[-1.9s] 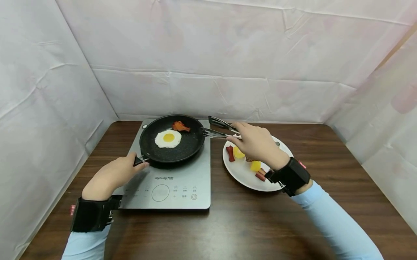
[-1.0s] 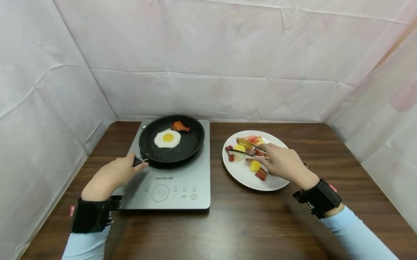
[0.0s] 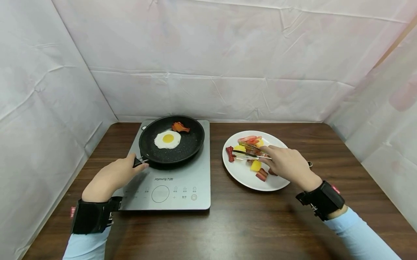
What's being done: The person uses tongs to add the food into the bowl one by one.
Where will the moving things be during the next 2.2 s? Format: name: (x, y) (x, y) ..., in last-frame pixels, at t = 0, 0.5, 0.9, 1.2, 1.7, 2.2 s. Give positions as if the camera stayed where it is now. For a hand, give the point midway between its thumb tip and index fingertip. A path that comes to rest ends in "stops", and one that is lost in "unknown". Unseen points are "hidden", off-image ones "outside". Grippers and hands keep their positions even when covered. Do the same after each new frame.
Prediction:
metal tongs: (258, 153) (259, 151) (261, 146) (258, 144) (242, 135) (224, 131)
round yellow corn piece: (240, 152) (242, 148) (243, 141) (239, 138) (225, 130) (207, 127)
right hand: (260, 158) (262, 154) (265, 150) (261, 147) (247, 138) (227, 133)

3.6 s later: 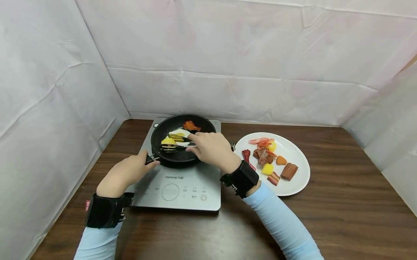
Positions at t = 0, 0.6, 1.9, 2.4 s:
metal tongs: (185, 143) (184, 144) (187, 143) (200, 144)
right hand: (186, 145) (187, 147) (190, 144) (203, 145)

